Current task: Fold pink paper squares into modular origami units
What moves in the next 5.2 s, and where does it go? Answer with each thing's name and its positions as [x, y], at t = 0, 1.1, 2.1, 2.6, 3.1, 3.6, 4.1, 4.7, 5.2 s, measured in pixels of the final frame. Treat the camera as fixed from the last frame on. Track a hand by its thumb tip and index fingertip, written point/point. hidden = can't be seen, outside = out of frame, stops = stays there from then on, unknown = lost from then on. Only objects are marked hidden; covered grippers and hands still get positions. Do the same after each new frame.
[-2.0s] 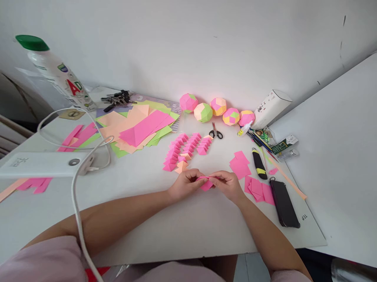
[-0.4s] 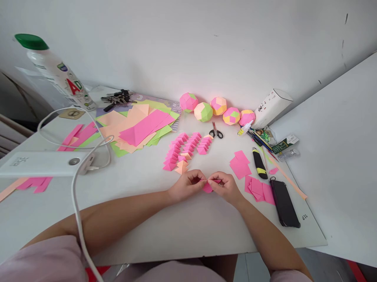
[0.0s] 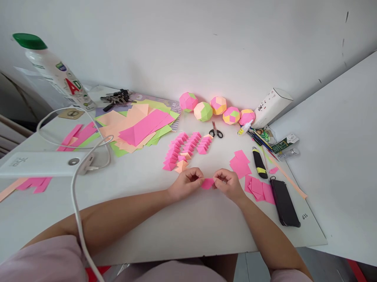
small pink origami paper: [207, 184] [206, 182] [206, 179] [207, 183] [205, 183] [205, 185] [205, 180] [201, 178] [202, 178]
left hand: [206, 180]/[202, 183] [205, 175]/[202, 181] [206, 175]/[206, 168] [207, 180]/[209, 173] [207, 180]/[210, 174] [208, 181]/[211, 178] [208, 180]/[210, 174] [206, 178]/[206, 169] [207, 179]/[207, 175]
right hand: [214, 180]/[214, 182] [212, 177]/[212, 180] [212, 176]/[211, 171] [212, 177]/[210, 175] [211, 179]/[209, 178] [211, 180]/[209, 178] [210, 181]/[207, 178] [207, 183]/[204, 179] [209, 181]/[205, 182]

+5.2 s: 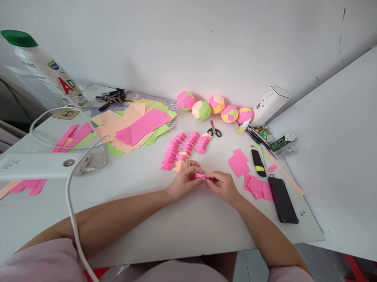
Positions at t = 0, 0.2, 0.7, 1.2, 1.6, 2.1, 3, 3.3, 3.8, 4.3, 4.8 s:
black smartphone: [283, 201] [283, 201] [283, 201] [283, 201] [281, 199] [282, 199] [280, 191] stops
left hand: [206, 178]/[205, 174] [206, 179]/[205, 180] [205, 176]/[202, 179] [206, 178]/[201, 181] [206, 179]/[202, 182] [207, 179]/[202, 182] [206, 179]/[202, 182] [206, 179]/[202, 182] [206, 179]/[203, 182] [206, 178]/[203, 180] [203, 172]/[199, 175]
right hand: [208, 179]/[204, 181] [208, 179]/[205, 182] [207, 179]/[208, 183] [258, 166]/[262, 161] [269, 182]/[281, 180] [273, 192]/[285, 185] [272, 186]/[281, 177] [271, 186]/[283, 177] [269, 187]/[286, 179] [235, 173]/[236, 165] [202, 175]/[202, 177]

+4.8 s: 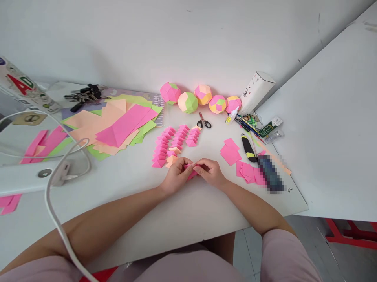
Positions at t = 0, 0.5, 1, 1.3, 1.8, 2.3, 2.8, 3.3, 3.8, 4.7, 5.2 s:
small pink origami paper: [191, 171] [195, 169] [196, 171] [197, 171] [197, 164] [198, 168] [198, 170] stops
right hand: [195, 167]/[195, 169] [200, 162]/[202, 166] [199, 166]/[201, 168] [201, 164]/[205, 168] [201, 166]/[202, 166] [202, 165]/[204, 168] [203, 167]/[200, 162] [201, 168]/[199, 165] stops

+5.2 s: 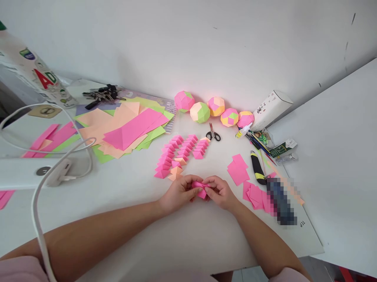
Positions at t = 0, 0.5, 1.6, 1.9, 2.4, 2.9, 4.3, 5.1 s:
small pink origami paper: [201, 190] [200, 187] [199, 187] [198, 188] [198, 189] [204, 180] stops
left hand: [202, 187]/[203, 184] [202, 183]/[199, 185] [203, 187]/[199, 192] [205, 189]/[201, 191] [203, 189]/[196, 191] [202, 182]/[199, 191] [200, 180]/[197, 192] [202, 183]/[197, 194]
right hand: [206, 189]/[203, 185] [203, 192]/[200, 185] [203, 189]/[203, 188] [203, 190]/[204, 190] [203, 190]/[206, 191] [212, 186]/[209, 188] [210, 188]/[207, 187] [211, 188]/[208, 193]

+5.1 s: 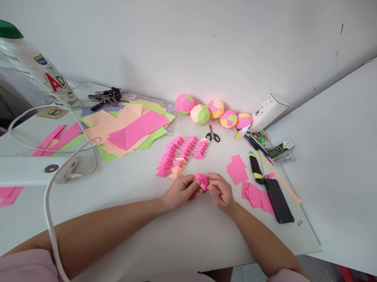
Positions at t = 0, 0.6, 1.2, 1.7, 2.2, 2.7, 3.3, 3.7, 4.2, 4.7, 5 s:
left hand: [201, 181]/[197, 192] [199, 178]/[198, 178] [201, 184]/[198, 186] [201, 182]/[201, 183] [201, 180]/[197, 186] [202, 181]/[196, 189] [201, 180]/[201, 186] [201, 184]/[205, 185] [200, 186]/[204, 179] [203, 187]/[199, 195] [205, 189]/[199, 196]
right hand: [210, 186]/[208, 191] [206, 185]/[203, 180] [208, 181]/[205, 180] [204, 187]/[201, 182] [204, 190]/[201, 190] [208, 190]/[200, 188] [205, 191]/[198, 191] [203, 186]/[202, 189] [203, 186]/[204, 188] [205, 185]/[206, 188] [203, 188]/[204, 190]

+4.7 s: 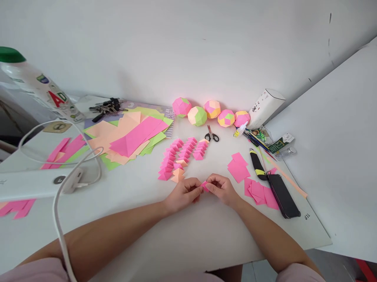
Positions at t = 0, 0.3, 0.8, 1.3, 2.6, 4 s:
left hand: [204, 187]/[202, 195] [206, 189]/[201, 196] [205, 187]/[200, 193] [204, 184]/[198, 192] [203, 182]/[199, 187] [206, 188]/[210, 181]

